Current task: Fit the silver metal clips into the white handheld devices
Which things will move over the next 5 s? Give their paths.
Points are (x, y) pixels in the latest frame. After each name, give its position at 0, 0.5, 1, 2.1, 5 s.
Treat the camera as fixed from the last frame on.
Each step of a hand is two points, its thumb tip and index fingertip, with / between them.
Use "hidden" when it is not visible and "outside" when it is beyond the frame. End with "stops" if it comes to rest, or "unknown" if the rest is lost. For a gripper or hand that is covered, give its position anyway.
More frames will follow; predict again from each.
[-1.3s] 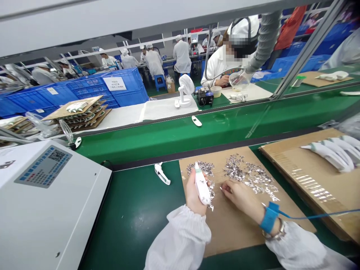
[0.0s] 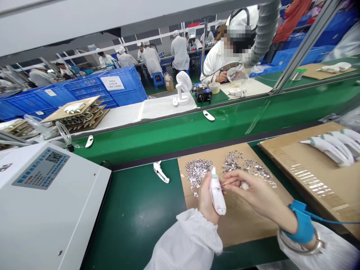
white handheld device: (217, 194) (223, 197) (225, 199) (227, 203) hidden
small hand tool with cream handle: (244, 185) (251, 187) (262, 191) (240, 188) (252, 181)
left hand: (209, 172)/(216, 176) (215, 174)/(217, 175) (218, 179)/(226, 183) (221, 183)/(228, 191) (162, 171)/(160, 166)
right hand: (226, 185)/(222, 182) (223, 190)/(218, 193) (288, 159)/(281, 183) (256, 165)/(263, 193) (241, 178)/(240, 182)

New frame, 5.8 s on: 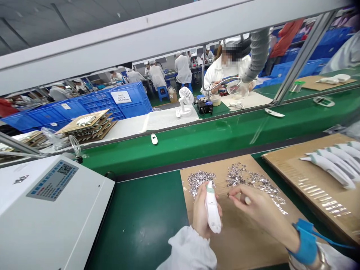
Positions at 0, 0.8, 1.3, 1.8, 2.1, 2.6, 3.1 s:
white handheld device: (213, 208) (212, 214) (189, 204) (195, 206) (210, 212) (213, 212) (229, 218)
small hand tool with cream handle: (246, 200) hidden hidden (230, 195) (228, 205) (236, 203) (247, 200)
left hand: (207, 185)/(209, 182) (206, 187)/(210, 184) (186, 184)/(191, 188) (192, 184)/(197, 187) (204, 187)/(207, 184) (207, 188)/(215, 190) (223, 197)/(228, 202)
right hand: (233, 196)/(232, 199) (226, 212)/(219, 213) (217, 194)/(221, 198) (223, 196)/(221, 199) (216, 203)/(211, 207) (217, 204)/(212, 208) (270, 164)/(271, 193)

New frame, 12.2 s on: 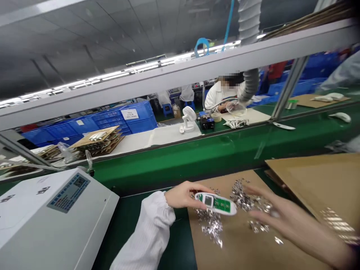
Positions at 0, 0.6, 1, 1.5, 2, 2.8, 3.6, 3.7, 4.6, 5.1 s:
white handheld device: (216, 203) (217, 233) (223, 214) (228, 224) (230, 227) (232, 228) (233, 229) (233, 229) (198, 205) (198, 206)
left hand: (206, 211)/(214, 196) (210, 210)/(214, 212) (215, 194)/(224, 195) (218, 199)/(227, 201) (221, 201)/(229, 204) (223, 203)/(229, 203) (227, 205)/(230, 202) (226, 204)/(230, 202) (190, 189)/(198, 188) (189, 190)/(196, 189)

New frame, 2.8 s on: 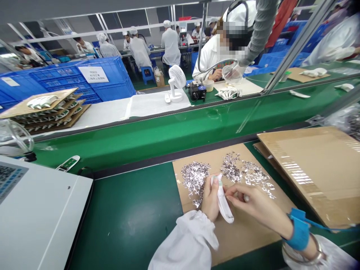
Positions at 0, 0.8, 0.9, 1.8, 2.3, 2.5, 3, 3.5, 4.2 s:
white handheld device: (224, 201) (225, 202) (226, 202) (189, 183) (189, 183) (188, 184) (197, 187) (207, 192) (209, 192)
left hand: (216, 179)/(220, 177) (221, 181)/(222, 177) (220, 181)/(222, 177) (180, 167)/(188, 165) (178, 168)/(187, 166) (177, 168)/(187, 168) (185, 170)/(195, 169) (199, 172)/(204, 170) (201, 172)/(210, 174)
right hand: (228, 196)/(227, 200) (231, 195)/(230, 200) (229, 196)/(229, 200) (231, 197)/(231, 200) (218, 186)/(215, 188) (214, 189)/(213, 193) (219, 185)/(221, 185) (209, 187)/(206, 192) (218, 179)/(216, 182)

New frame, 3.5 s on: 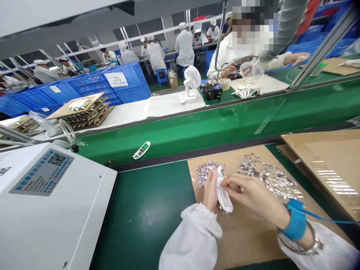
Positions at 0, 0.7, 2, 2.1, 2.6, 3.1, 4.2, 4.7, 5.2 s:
white handheld device: (223, 191) (226, 192) (252, 218) (252, 217) (253, 218) (252, 215) outside outside outside
white handheld device: (142, 150) (142, 150) (142, 150) (142, 150) (142, 150) (142, 150) (220, 137) (243, 177) (225, 195)
small hand tool with cream handle: hidden hidden (283, 195) (288, 195) (284, 196) (295, 204) hidden hidden hidden
left hand: (215, 170)/(220, 170) (218, 171)/(227, 174) (242, 190)/(250, 198) (242, 190)/(251, 197) (243, 189)/(251, 197) (242, 187)/(251, 197) (210, 145)/(212, 139) (219, 170)/(215, 160) (216, 171)/(224, 172)
right hand: (226, 186)/(223, 190) (236, 178)/(234, 181) (308, 160)/(314, 191) (316, 158)/(323, 192) (316, 162)/(322, 197) (343, 170)/(351, 208) (359, 133)/outside (253, 190)/(237, 182) (249, 176)/(242, 176)

